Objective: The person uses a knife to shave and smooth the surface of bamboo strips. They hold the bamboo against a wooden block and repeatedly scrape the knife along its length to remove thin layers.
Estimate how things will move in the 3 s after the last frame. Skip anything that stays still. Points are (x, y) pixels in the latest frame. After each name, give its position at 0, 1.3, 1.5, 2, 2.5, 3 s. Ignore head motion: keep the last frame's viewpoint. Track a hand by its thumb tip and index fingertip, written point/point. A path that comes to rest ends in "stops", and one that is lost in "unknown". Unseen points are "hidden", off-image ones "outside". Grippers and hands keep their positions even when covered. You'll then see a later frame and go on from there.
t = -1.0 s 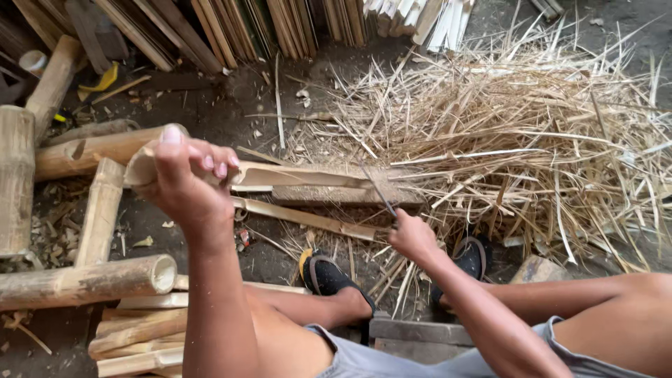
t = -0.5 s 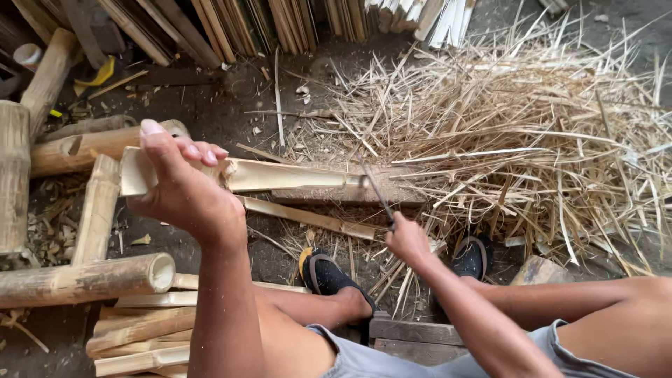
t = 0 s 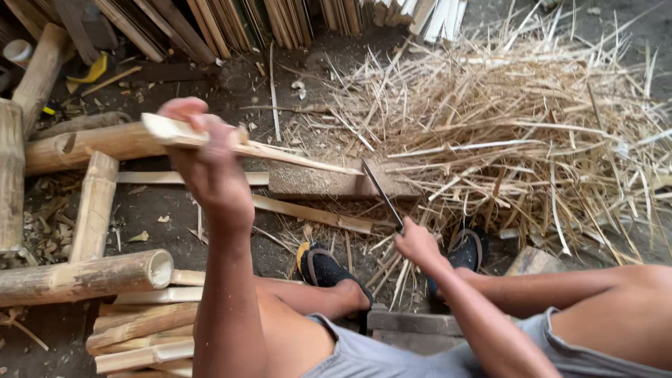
split bamboo strip: (247, 148) (242, 131) (249, 124) (259, 127) (249, 111) (285, 115)
long dark knife: (384, 197) (384, 189) (361, 178) (339, 171) (379, 177) (388, 193)
left hand: (211, 126)/(198, 114) (207, 108)/(191, 107) (232, 94)/(215, 102) (239, 93)/(211, 98) (223, 77)/(208, 86) (215, 108)/(241, 82)
right hand: (398, 232)/(404, 223) (405, 220)/(401, 205) (394, 227)/(390, 213) (367, 225)/(372, 227) (392, 222)/(395, 210) (407, 227)/(408, 213)

